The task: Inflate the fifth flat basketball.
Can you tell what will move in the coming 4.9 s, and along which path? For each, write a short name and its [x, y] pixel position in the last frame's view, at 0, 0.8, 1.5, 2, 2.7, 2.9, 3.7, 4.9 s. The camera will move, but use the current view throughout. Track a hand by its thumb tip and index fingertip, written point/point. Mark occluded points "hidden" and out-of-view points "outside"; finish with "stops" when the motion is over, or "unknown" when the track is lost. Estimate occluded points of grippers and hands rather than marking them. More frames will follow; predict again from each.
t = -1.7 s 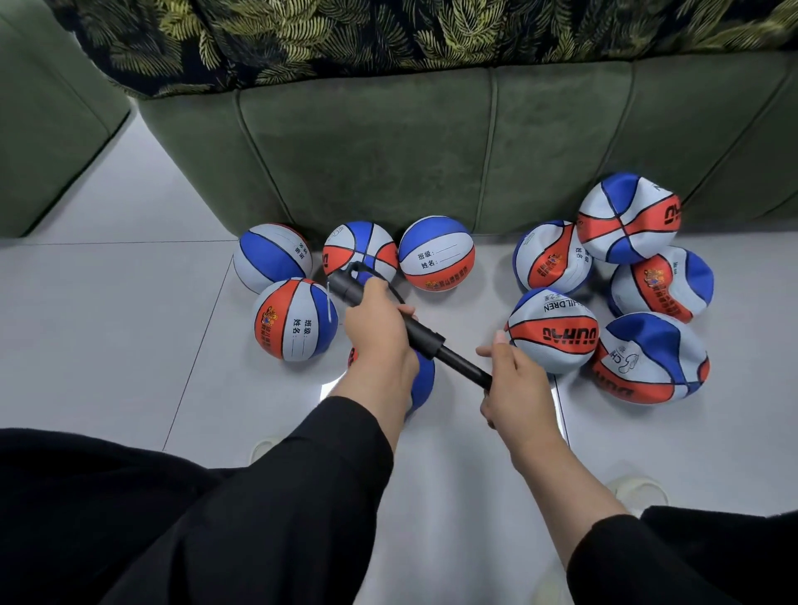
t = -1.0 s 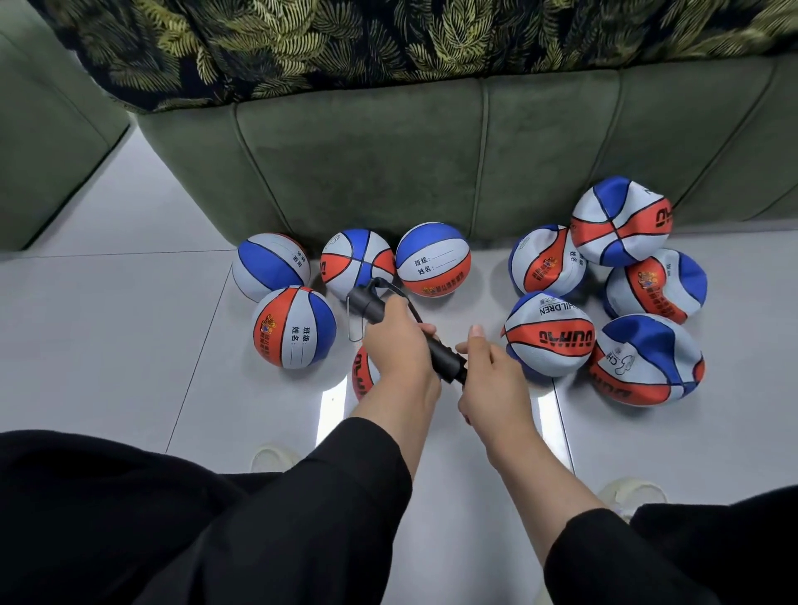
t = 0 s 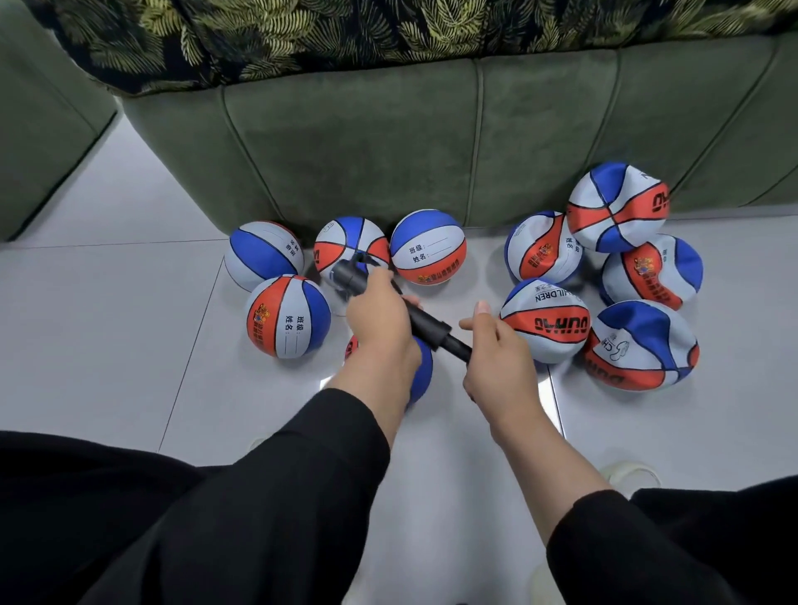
left hand: [392, 277]/[392, 285] [402, 294]/[409, 304] [399, 291]/[404, 298] [375, 277]/[376, 285] [404, 286]/[409, 298] [374, 278]/[375, 287] [395, 289]/[400, 299] [371, 276]/[372, 284]
right hand: [483, 302]/[457, 327] [482, 310]/[453, 333] [493, 309]/[462, 330] [500, 314]/[472, 334] [482, 304]/[455, 331] [502, 314]/[473, 332] [480, 308]/[453, 333] [499, 319]/[472, 333]

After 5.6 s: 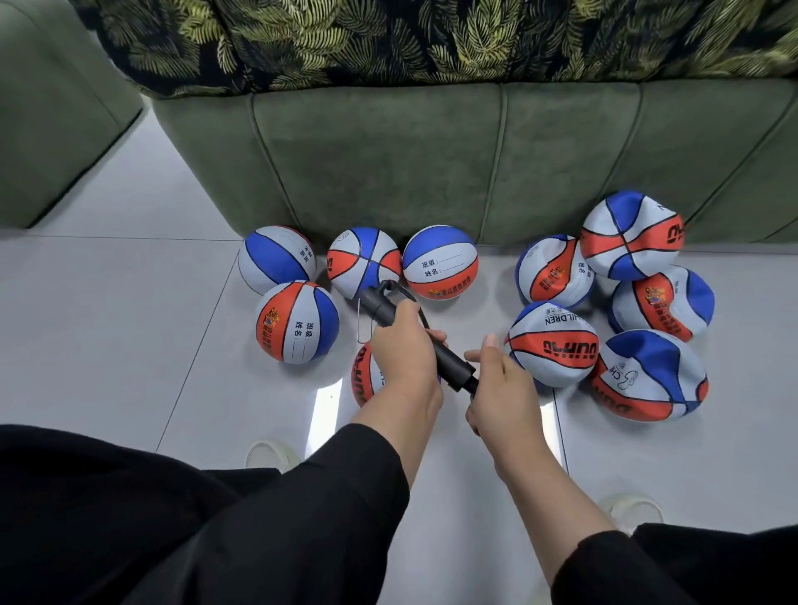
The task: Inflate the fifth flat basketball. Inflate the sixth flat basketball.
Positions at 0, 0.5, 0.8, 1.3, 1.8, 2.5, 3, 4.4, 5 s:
black hand pump: [420, 342] [420, 340] [421, 344] [409, 341] [409, 340] [477, 319] [477, 322] [449, 324] [473, 301]
red, white and blue basketball: [394, 374] [394, 374] [394, 374] [394, 374] [394, 374] [430, 369] [395, 354] stops
left hand: [414, 308]/[417, 317] [399, 302]/[403, 309] [413, 312]/[422, 323] [379, 292]/[385, 301] [402, 302]/[409, 313] [449, 375]/[431, 341] [411, 382]/[381, 320] [420, 377]/[401, 314] [416, 370]/[397, 312]
right hand: [493, 337]/[461, 356] [512, 338]/[478, 356] [494, 336]/[463, 356] [511, 347]/[480, 363] [454, 333]/[434, 367] [459, 347]/[469, 358] [454, 341]/[464, 351] [426, 352]/[433, 358] [448, 331]/[454, 336]

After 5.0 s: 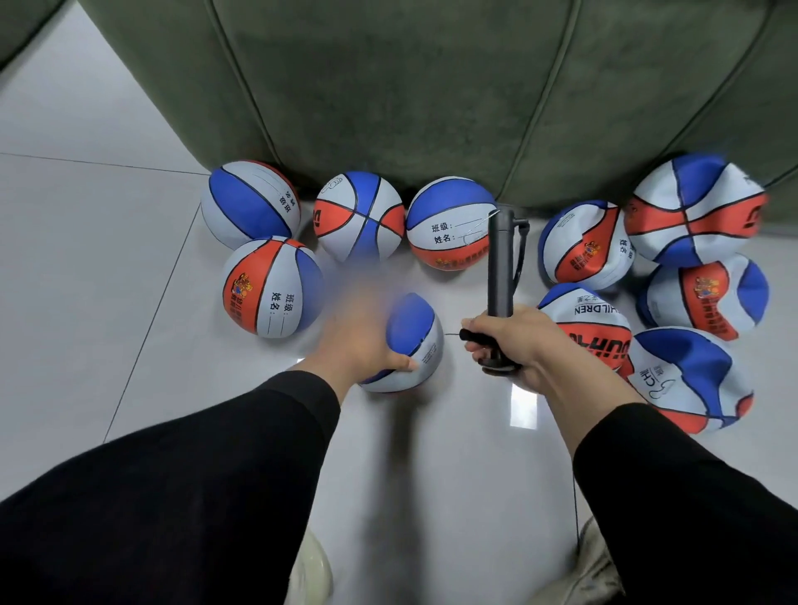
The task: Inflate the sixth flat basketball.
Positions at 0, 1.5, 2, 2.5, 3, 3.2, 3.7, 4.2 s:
black hand pump: [500, 289] outside outside [758, 226] [766, 159] outside outside outside
red, white and blue basketball: [391, 341] [396, 312] stops
red, white and blue basketball: [580, 334] [580, 334] [580, 334] [579, 335] [576, 321] [589, 255] [630, 15] [596, 56]
left hand: [418, 364]/[399, 289] [525, 281]/[511, 265] [580, 307]/[560, 281] [584, 331]/[552, 297] [564, 326]/[540, 298] [571, 273]/[552, 233] [555, 76]/outside outside
right hand: [463, 325]/[471, 331] [726, 248]/[749, 248] [769, 271]/[788, 271] [721, 283]/[732, 276] [717, 224]/[718, 228] [734, 159]/[743, 163] outside outside

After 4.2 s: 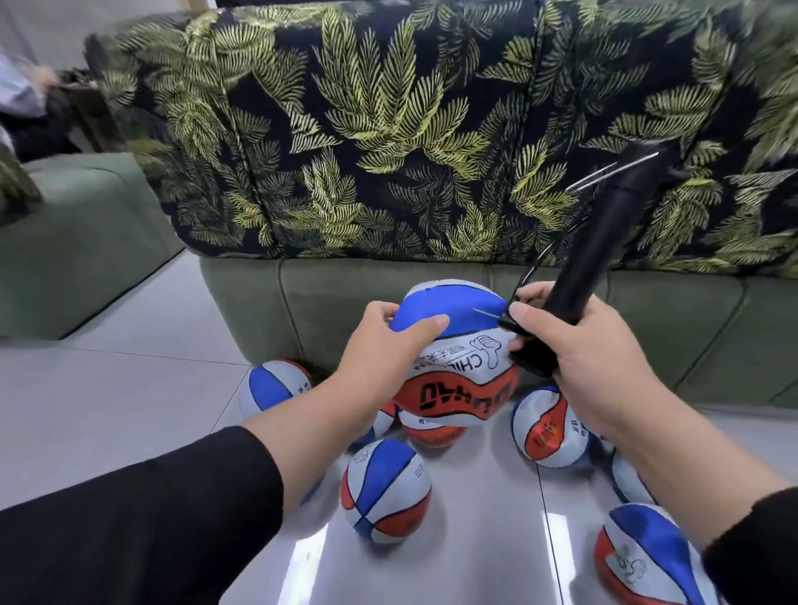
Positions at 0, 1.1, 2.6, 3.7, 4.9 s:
black hand pump: [586, 259] [583, 260] [539, 254] [523, 271] [548, 448]
red, white and blue basketball: [451, 353] [467, 359] [458, 357] [457, 367] [467, 522]
left hand: [443, 311]/[414, 313] [467, 360]/[438, 320] [468, 368]/[444, 315] [476, 366]/[447, 339] [486, 506]/[465, 470]
right hand: [512, 308]/[517, 298] [517, 312]/[522, 302] [517, 322]/[529, 316] [493, 336]/[506, 327] [535, 463]/[541, 483]

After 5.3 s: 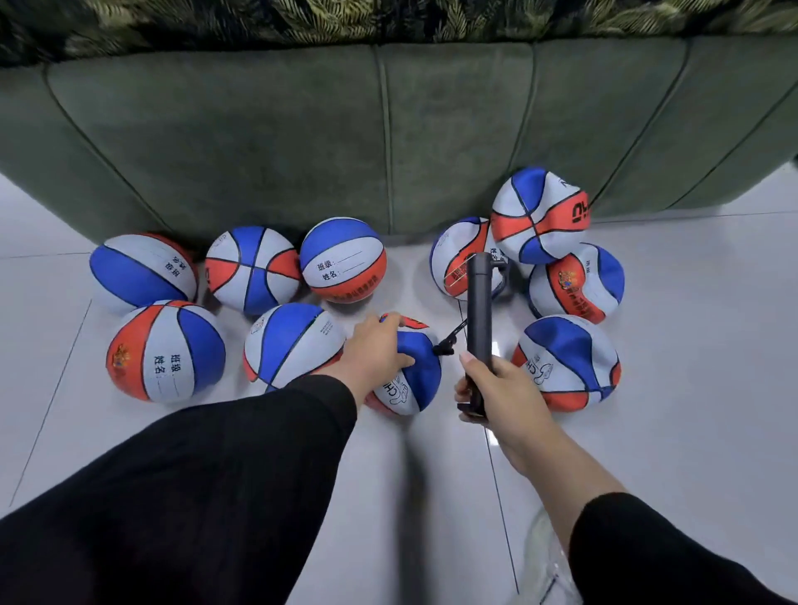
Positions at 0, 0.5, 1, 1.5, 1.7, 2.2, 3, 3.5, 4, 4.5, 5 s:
black hand pump: [479, 331] [455, 333] [392, 392] [352, 404] [370, 400] [353, 351] [334, 367] [354, 382] [355, 388] [358, 369] [361, 376]
left hand: [411, 361]/[400, 326] [404, 306]/[404, 327] [391, 352]/[391, 361] [363, 356]/[356, 364] [374, 368]/[371, 372] [342, 316]/[341, 318] [312, 324]/[314, 328] [356, 361]/[361, 365] [335, 351]/[339, 353] [352, 346]/[356, 348] [361, 354]/[365, 357]
right hand: [462, 354]/[459, 375] [472, 339]/[459, 372] [483, 403]/[437, 425] [432, 430]/[406, 470] [453, 419]/[416, 455] [446, 366]/[412, 399] [446, 381]/[412, 407] [441, 379]/[412, 401] [461, 396]/[431, 420] [438, 377]/[410, 405] [448, 373]/[422, 397]

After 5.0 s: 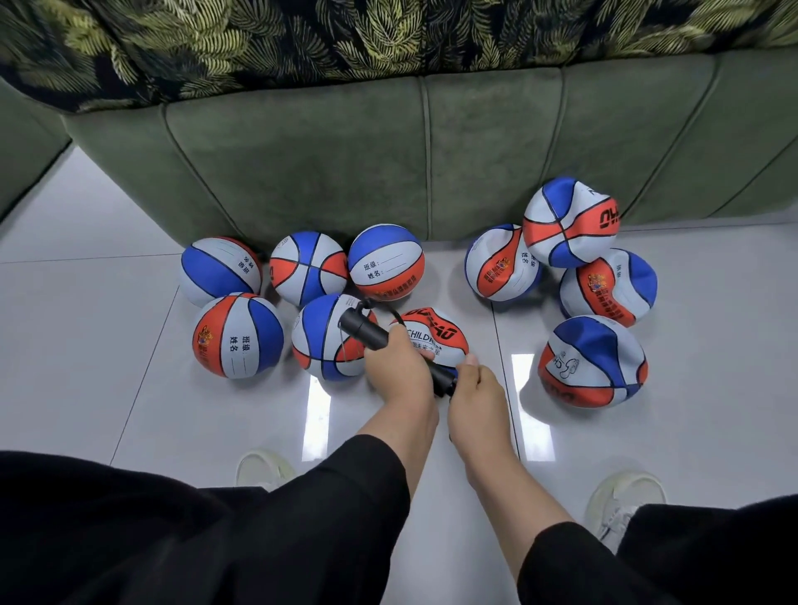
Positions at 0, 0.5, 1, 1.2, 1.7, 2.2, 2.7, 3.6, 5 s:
left hand: [401, 335]/[404, 338] [381, 327]/[385, 330] [390, 319]/[392, 322] [390, 323]/[394, 326] [390, 316]/[392, 319] [404, 334]/[405, 334] [385, 322]/[389, 325] [397, 330]/[403, 335] [391, 325]/[398, 329]

